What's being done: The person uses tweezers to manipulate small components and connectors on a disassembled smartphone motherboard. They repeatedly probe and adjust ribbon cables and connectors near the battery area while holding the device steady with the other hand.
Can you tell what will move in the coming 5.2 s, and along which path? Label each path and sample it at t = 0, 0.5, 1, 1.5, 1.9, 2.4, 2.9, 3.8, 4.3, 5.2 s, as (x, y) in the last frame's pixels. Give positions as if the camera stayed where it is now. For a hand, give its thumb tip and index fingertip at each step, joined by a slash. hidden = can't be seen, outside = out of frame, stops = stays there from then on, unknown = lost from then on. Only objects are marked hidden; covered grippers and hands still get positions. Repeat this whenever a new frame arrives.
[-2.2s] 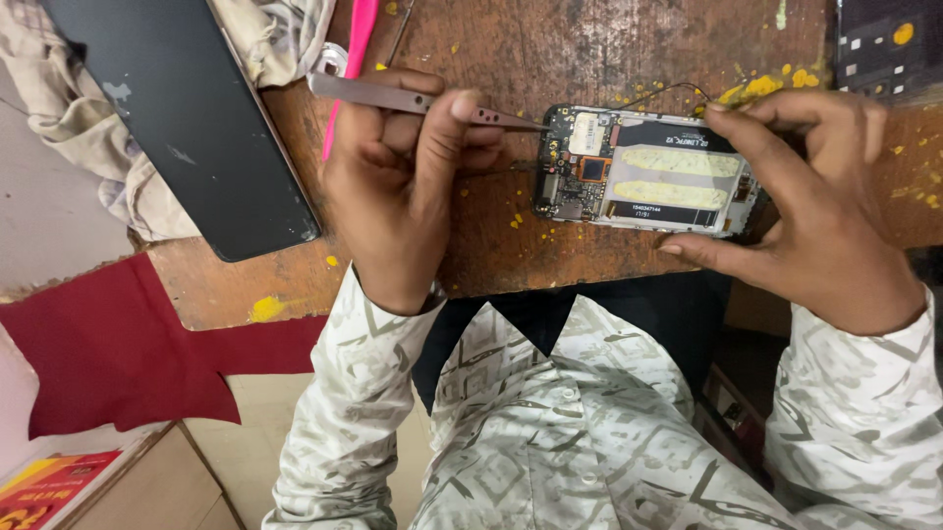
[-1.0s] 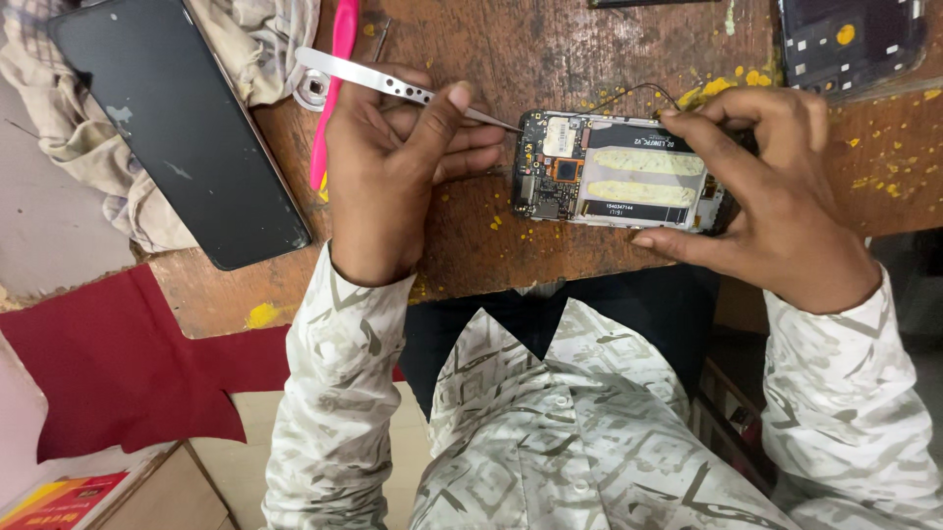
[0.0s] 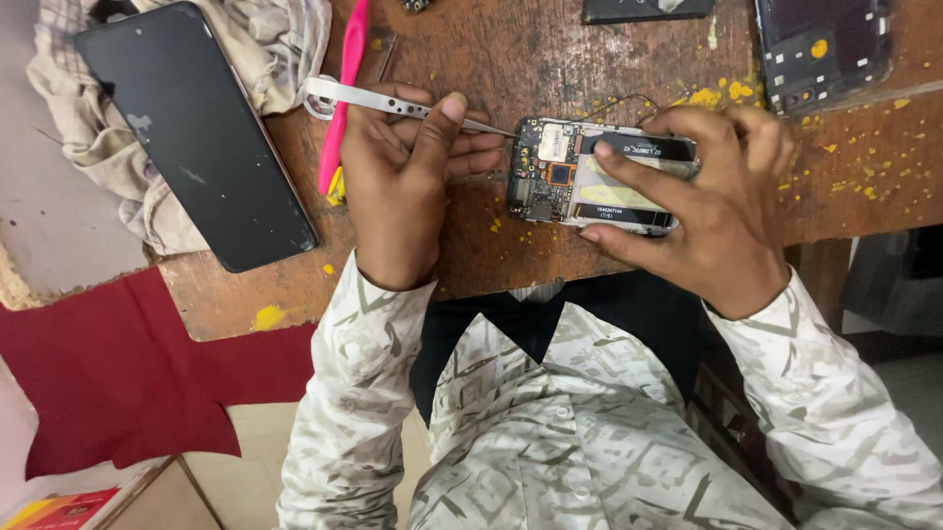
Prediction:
metal tweezers with holes: (410, 109) (412, 108) (415, 109) (411, 107) (407, 94) (414, 97) (390, 143) (455, 294) (489, 308) (505, 295)
left hand: (450, 102)/(422, 95) (451, 101)/(423, 94) (453, 104)/(424, 97) (463, 107)/(429, 93) (476, 103)/(456, 98) (474, 98)/(461, 101) (462, 137)/(434, 118) (488, 266)/(476, 245) (502, 261)/(490, 267) (516, 257)/(524, 223)

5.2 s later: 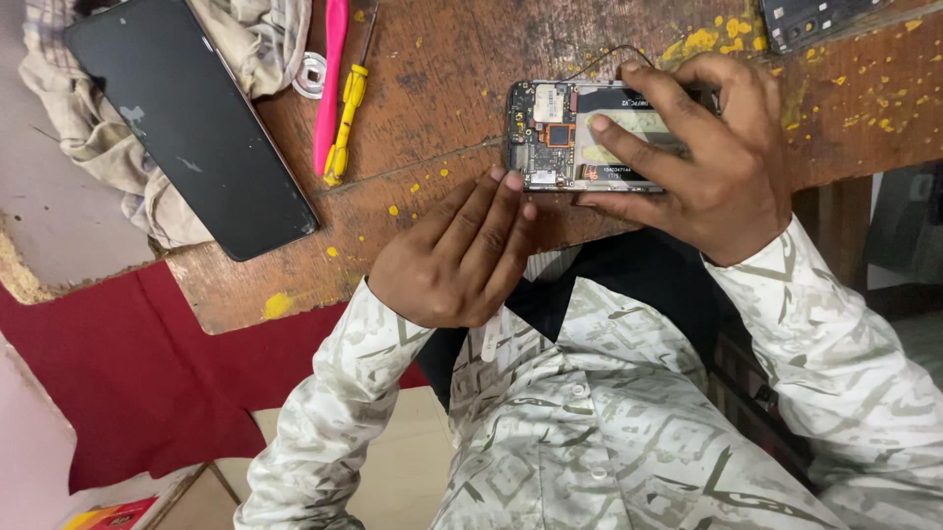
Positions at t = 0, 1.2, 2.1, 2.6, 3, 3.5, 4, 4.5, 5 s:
metal tweezers with holes: (504, 274) (518, 277) (515, 277) (481, 290) (499, 278) (491, 264) (493, 263) (496, 259) (489, 220)
left hand: (513, 235)/(518, 198) (522, 236)/(525, 202) (515, 237)/(529, 199) (534, 246)/(515, 224) (544, 235)/(537, 211) (546, 237)/(536, 204) (547, 243)/(542, 208) (548, 238)/(541, 204) (553, 215)/(547, 178)
right hand: (596, 205)/(598, 122) (598, 205)/(602, 131) (593, 205)/(601, 123) (602, 205)/(611, 129) (604, 205)/(608, 129) (602, 205)/(610, 132) (602, 208)/(609, 137) (600, 206)/(616, 149) (601, 209)/(621, 165)

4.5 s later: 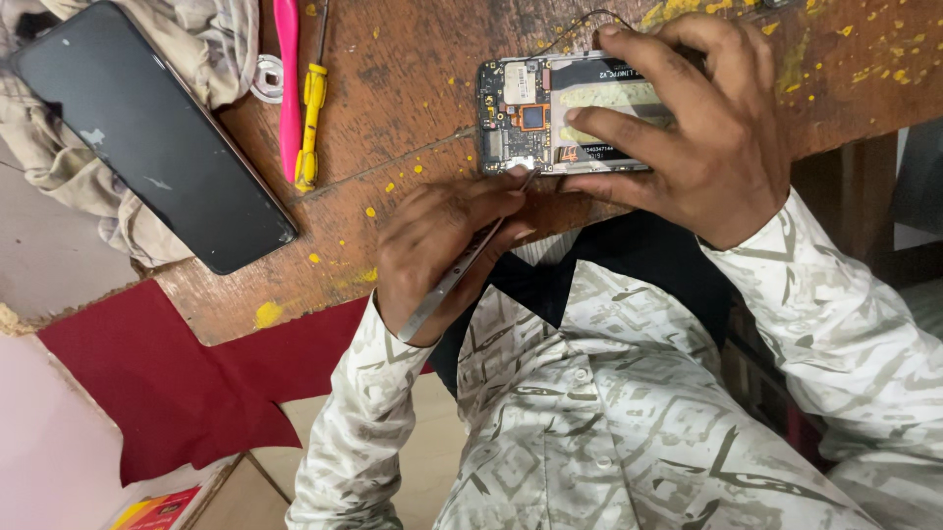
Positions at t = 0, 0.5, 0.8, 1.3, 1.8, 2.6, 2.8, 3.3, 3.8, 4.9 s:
metal tweezers with holes: (469, 258) (456, 218) (466, 226) (461, 227) (471, 210) (494, 257) (495, 253) (528, 257) (416, 191) (381, 209)
opened smartphone with exposed motherboard: (595, 115) (605, 112) (606, 96) (606, 96) (611, 95) (609, 89) (611, 96) (614, 93) (613, 102) (629, 117)
left hand: (525, 230)/(510, 196) (525, 206)/(515, 168) (527, 207)/(517, 173) (521, 206)/(514, 169) (528, 194)/(522, 158) (529, 209)/(537, 183) (529, 209)/(533, 183) (541, 210)/(536, 195) (491, 166)/(460, 145) (445, 207)/(413, 173)
right hand: (584, 188)/(594, 126) (584, 192)/(601, 144) (587, 172)/(559, 160) (577, 185)/(558, 180) (565, 195)/(558, 178) (594, 150)/(652, 31) (588, 160)/(647, 25) (587, 152)/(635, 37) (580, 163)/(632, 28) (598, 193)/(683, 128)

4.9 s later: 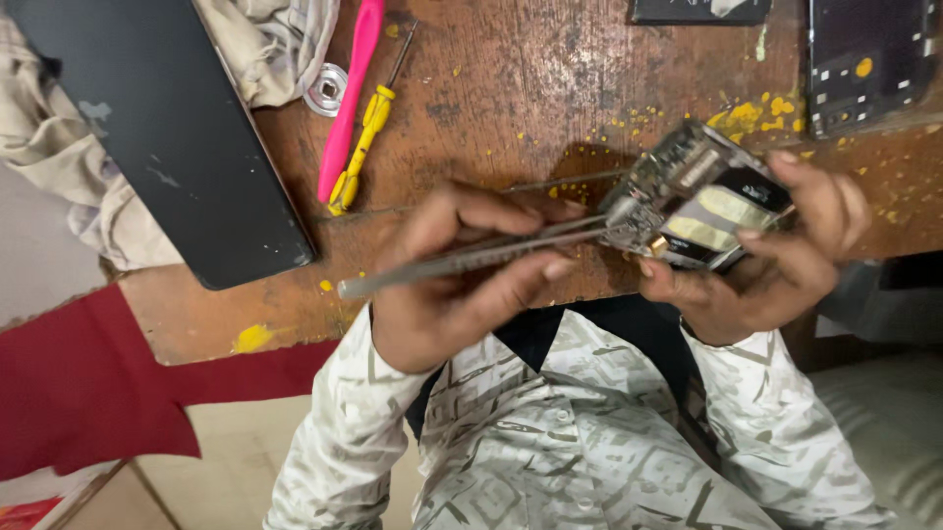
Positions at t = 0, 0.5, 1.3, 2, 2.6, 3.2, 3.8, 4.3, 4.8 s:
metal tweezers with holes: (479, 256) (506, 309) (491, 254) (481, 227) (464, 189) (461, 153) (466, 158) (470, 170) (490, 199)
opened smartphone with exposed motherboard: (707, 203) (709, 207) (708, 202) (687, 193) (673, 193) (668, 191) (672, 190) (686, 191) (682, 204)
left hand: (552, 268)/(525, 227) (589, 299)/(565, 258) (563, 262)/(541, 222) (539, 230)/(522, 214) (529, 194)/(513, 179) (518, 154)/(516, 160) (524, 158)/(524, 162) (530, 169)/(521, 160) (566, 208)/(544, 172)
right hand: (660, 266)/(758, 227) (649, 271)/(750, 235) (647, 261)/(749, 231) (630, 239)/(738, 195) (603, 244)/(715, 143) (601, 241)/(708, 143) (603, 241)/(712, 140) (605, 240)/(731, 141) (607, 241)/(740, 164)

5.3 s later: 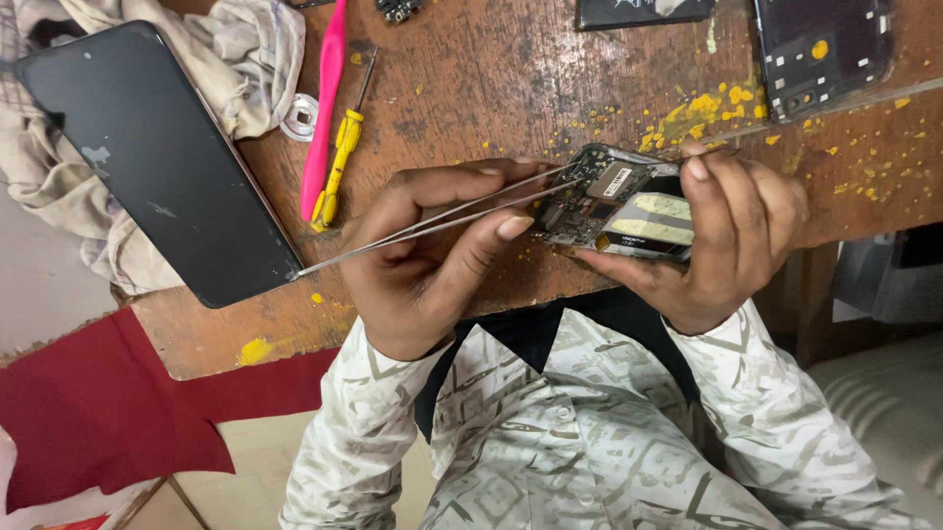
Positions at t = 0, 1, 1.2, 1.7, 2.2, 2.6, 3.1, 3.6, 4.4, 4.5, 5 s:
metal tweezers with holes: (439, 222) (449, 242) (444, 239) (441, 252) (425, 232) (433, 262) (426, 245) (445, 243) (454, 150) (472, 126) (522, 41)
opened smartphone with exposed motherboard: (634, 206) (636, 209) (635, 210) (634, 216) (630, 219) (640, 216) (632, 219) (635, 226) (630, 224) (632, 223) (657, 202)
left hand: (507, 223)/(488, 191) (521, 237)/(490, 208) (516, 234)/(490, 206) (516, 245)/(494, 206) (500, 230)/(501, 201) (504, 260)/(500, 223) (515, 251)/(502, 198) (546, 259)/(534, 207) (551, 200)/(538, 174) (574, 183)/(557, 165) (585, 102)/(564, 64)
right hand: (583, 250)/(691, 168) (583, 248)/(691, 176) (584, 251)/(686, 179) (587, 258)/(686, 191) (587, 259)/(675, 190) (586, 256)/(685, 187) (602, 258)/(682, 190) (601, 259)/(679, 200) (607, 262)/(669, 193) (606, 261)/(673, 195) (599, 249)/(692, 151)

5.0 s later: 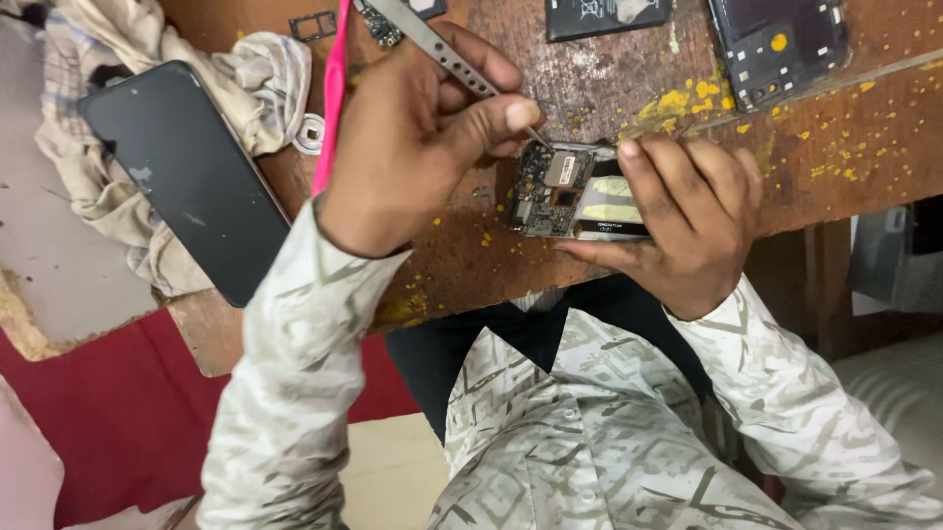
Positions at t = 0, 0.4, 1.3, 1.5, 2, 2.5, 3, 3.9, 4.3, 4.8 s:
metal tweezers with holes: (457, 66) (462, 25) (449, 32) (455, 33) (458, 29) (462, 29) (472, 40) (471, 50) stops
opened smartphone with exposed motherboard: (607, 193) (607, 171) (599, 171) (599, 172) (599, 174) (601, 171) stops
left hand: (517, 109)/(497, 81) (507, 51)/(485, 27) (498, 51)/(485, 43) (500, 55)/(483, 44) (499, 48)/(488, 40) (503, 44)/(489, 37) (509, 57)/(491, 43) (495, 57)/(485, 53) stops
right hand: (564, 242)/(628, 144) (562, 233)/(614, 116) (559, 233)/(604, 120) (558, 229)/(607, 124) (562, 235)/(601, 129) (558, 234)/(566, 143) (558, 233)/(585, 144) (558, 226)/(575, 138) (560, 234)/(580, 147) (557, 222)/(580, 143)

